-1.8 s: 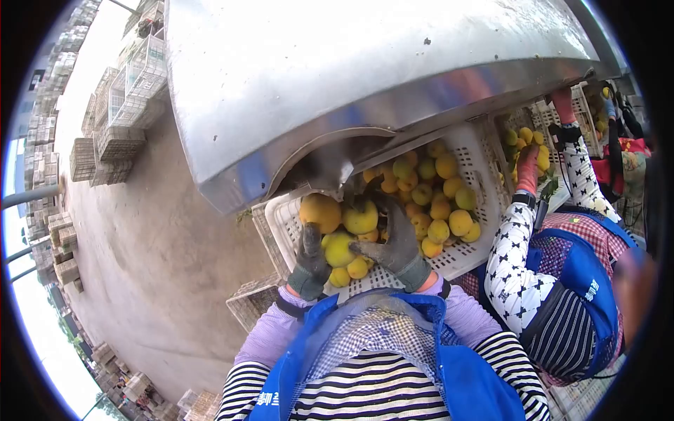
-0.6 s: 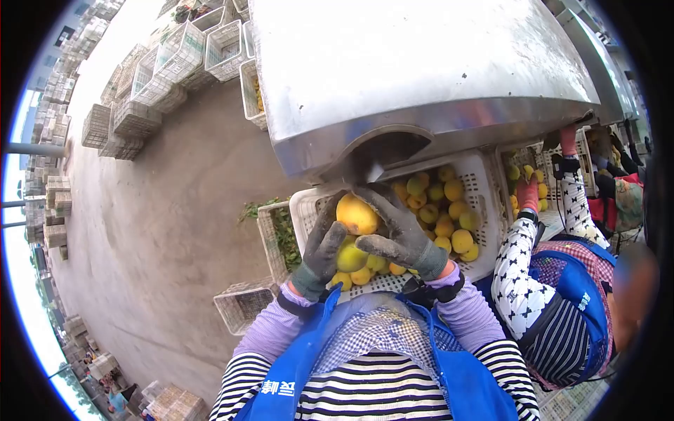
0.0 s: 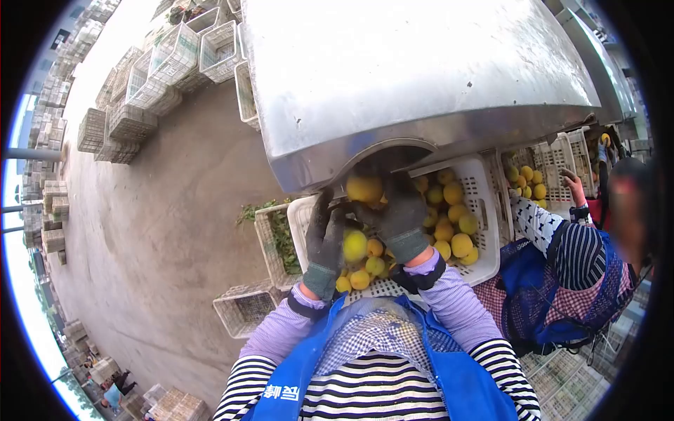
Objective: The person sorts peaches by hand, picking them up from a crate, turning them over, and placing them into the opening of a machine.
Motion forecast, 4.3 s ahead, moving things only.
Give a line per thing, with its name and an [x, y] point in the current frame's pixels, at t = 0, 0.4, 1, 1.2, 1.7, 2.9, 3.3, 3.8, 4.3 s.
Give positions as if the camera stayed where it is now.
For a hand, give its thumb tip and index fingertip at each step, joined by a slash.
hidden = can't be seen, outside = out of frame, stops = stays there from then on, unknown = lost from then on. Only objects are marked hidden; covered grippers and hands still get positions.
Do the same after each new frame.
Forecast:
yellow-green peach: [354, 245] [343, 233] [373, 224] [376, 209] hidden hidden hidden hidden hidden
yellow-green peach: hidden hidden hidden hidden hidden [415, 206] [390, 226] [366, 178] hidden
orange-yellow peach: hidden hidden hidden hidden hidden [383, 217] [360, 217] [336, 217] [327, 213]
blushed yellow-green peach: hidden hidden hidden hidden hidden hidden [358, 252] [337, 250] [324, 252]
left hand: [341, 216]/[335, 193] [340, 226]/[327, 197] [355, 218]/[369, 205] [346, 204]/[369, 201] [343, 211]/[342, 211] [385, 216]/[386, 210] [354, 224]/[349, 200] [322, 217]/[323, 199] [321, 226]/[315, 197]
right hand: [357, 200]/[380, 173] [347, 176]/[365, 150] [371, 252]/[386, 197] [366, 226]/[387, 185] [371, 166]/[379, 155] [414, 219]/[411, 196] [384, 250]/[399, 202] [359, 191]/[380, 163] [345, 162]/[360, 147]

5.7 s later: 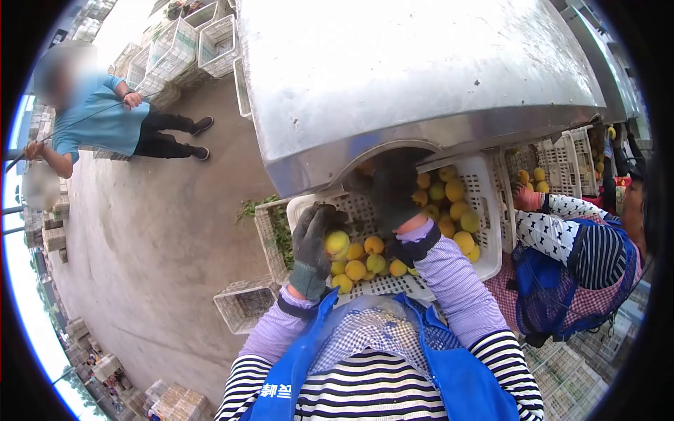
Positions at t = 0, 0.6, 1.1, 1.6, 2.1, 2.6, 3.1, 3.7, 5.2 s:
blushed yellow-green peach: [337, 243] [361, 219] hidden hidden hidden hidden hidden hidden hidden
orange-yellow peach: hidden hidden hidden hidden hidden [401, 220] [354, 179] hidden hidden
red and yellow peach: hidden hidden hidden hidden hidden [370, 255] [336, 245] [358, 242] hidden
left hand: [336, 224]/[334, 209] [351, 218]/[357, 198] [333, 215]/[341, 205] [377, 224]/[379, 211] [392, 228]/[390, 219] [366, 234]/[378, 209] [320, 226]/[340, 218] [326, 215]/[361, 209] [403, 195]/[403, 183]
right hand: [347, 176]/[366, 149] [353, 242]/[371, 200] [353, 159]/[360, 147] [419, 214]/[423, 206] [413, 209]/[426, 191] [391, 250]/[416, 199] [345, 188]/[366, 159] [356, 264]/[367, 211] [429, 183]/[431, 169]

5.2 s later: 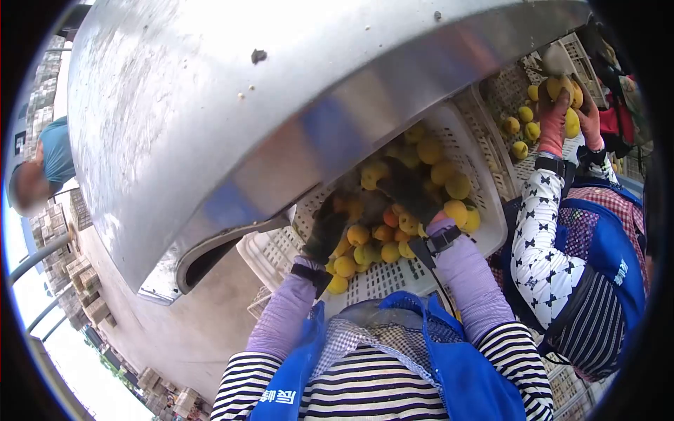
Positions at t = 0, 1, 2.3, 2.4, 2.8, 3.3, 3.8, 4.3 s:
yellow peach: [374, 175] [253, 213] hidden hidden hidden hidden hidden hidden
orange-yellow peach: [348, 205] [256, 270] [267, 261] [268, 265] hidden hidden hidden hidden
left hand: [348, 215]/[349, 191] [237, 279]/[257, 249] [277, 307]/[255, 283] [278, 305]/[257, 280] [281, 285]/[255, 265] [327, 262]/[317, 241] [349, 242]/[348, 228] [348, 282]/[348, 259]
right hand: [378, 185]/[382, 158] [254, 223]/[254, 202] [276, 279]/[268, 246] [273, 276]/[262, 251] [263, 241]/[254, 225] [377, 225]/[376, 200] [387, 211]/[387, 177] [425, 235]/[426, 212]

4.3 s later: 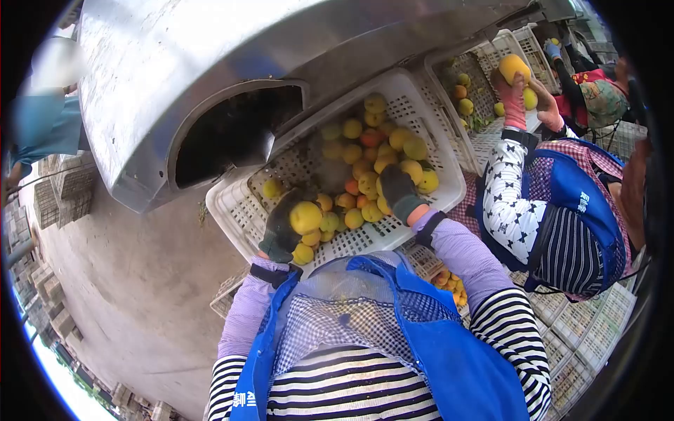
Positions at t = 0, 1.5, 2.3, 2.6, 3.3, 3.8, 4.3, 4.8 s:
yellow peach: [305, 218] [260, 264] [247, 235] [266, 210] hidden hidden hidden hidden
orange-yellow peach: hidden hidden hidden hidden hidden hidden [294, 238] [228, 197]
blushed yellow peach: hidden hidden hidden hidden hidden hidden [262, 241] [228, 270]
yellow-green peach: hidden hidden hidden hidden hidden hidden [281, 268] [247, 300]
left hand: [310, 215]/[309, 191] [257, 226]/[251, 205] [204, 224]/[199, 192] [240, 217]/[249, 186] [269, 189]/[263, 182] [284, 186]/[265, 183] [248, 259]/[274, 229] [228, 292]/[217, 249]
right hand: [385, 197]/[385, 173] [274, 227]/[283, 151] [251, 254]/[238, 190] [271, 245]/[266, 172] [280, 134]/[288, 114] [325, 167]/[320, 143] [296, 259]/[299, 212] [228, 214]/[233, 179]

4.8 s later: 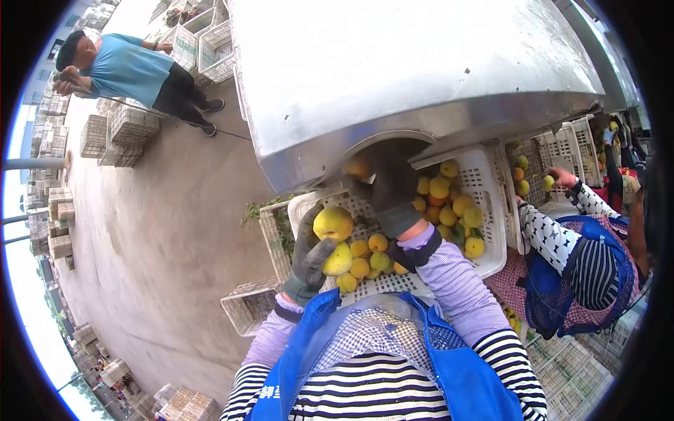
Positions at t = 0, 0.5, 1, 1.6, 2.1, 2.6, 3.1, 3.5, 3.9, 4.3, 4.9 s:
blushed yellow peach: [333, 223] [360, 187] hidden hidden hidden hidden hidden hidden hidden hidden hidden
yellow-green peach: [336, 258] [347, 249] [351, 221] [357, 219] hidden hidden hidden hidden hidden hidden hidden
orange-yellow peach: hidden hidden hidden hidden hidden hidden [380, 226] [349, 178] hidden hidden hidden
yellow peach: hidden hidden hidden hidden hidden hidden [361, 262] [334, 251] [340, 233] [349, 198] hidden
left hand: [329, 238]/[325, 207] [319, 210]/[346, 200] [308, 199]/[333, 178] [345, 228]/[339, 201] [369, 211]/[364, 201] [365, 216]/[361, 205] [364, 236]/[366, 212] [323, 231]/[328, 209] [314, 232]/[337, 204] [323, 224]/[333, 197] [410, 201]/[411, 183]
right hand: [350, 180]/[369, 153] [357, 206]/[371, 171] [352, 237]/[366, 188] [353, 243]/[372, 194] [389, 206]/[399, 184] [396, 206]/[400, 194] [373, 245]/[390, 205] [343, 191]/[357, 165] [336, 256]/[359, 206] [341, 215]/[365, 181] [440, 188]/[451, 173]

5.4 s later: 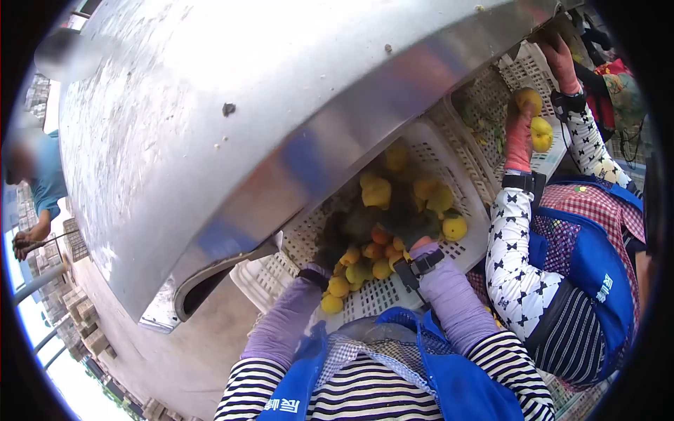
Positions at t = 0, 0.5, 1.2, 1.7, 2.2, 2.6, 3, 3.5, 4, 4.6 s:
orange-yellow peach: [375, 191] [296, 314] hidden hidden hidden hidden hidden hidden hidden hidden
yellow-green peach: hidden [288, 352] [253, 310] [270, 292] hidden hidden hidden hidden hidden hidden
yellow peach: hidden hidden hidden hidden hidden hidden hidden hidden [321, 287] [303, 321]
yellow peach: hidden hidden hidden hidden hidden hidden hidden [337, 244] [291, 289] [274, 353]
orange-yellow peach: hidden hidden hidden hidden hidden hidden hidden hidden [309, 319] [302, 378]
left hand: [355, 232]/[352, 217] [270, 332]/[290, 286] [233, 302]/[227, 273] [254, 302]/[255, 270] [287, 245]/[290, 234] [355, 242]/[338, 235] [360, 250]/[351, 243] [346, 249]/[335, 238] [279, 303]/[300, 277] [263, 378]/[292, 329]
right hand: [374, 208]/[382, 180] [303, 340]/[300, 284] [243, 298]/[238, 244] [274, 312]/[266, 267] [258, 200]/[255, 176] [393, 214]/[397, 215] [384, 213]/[385, 204] [345, 228]/[350, 219] [329, 288]/[318, 265] [301, 342]/[302, 297]

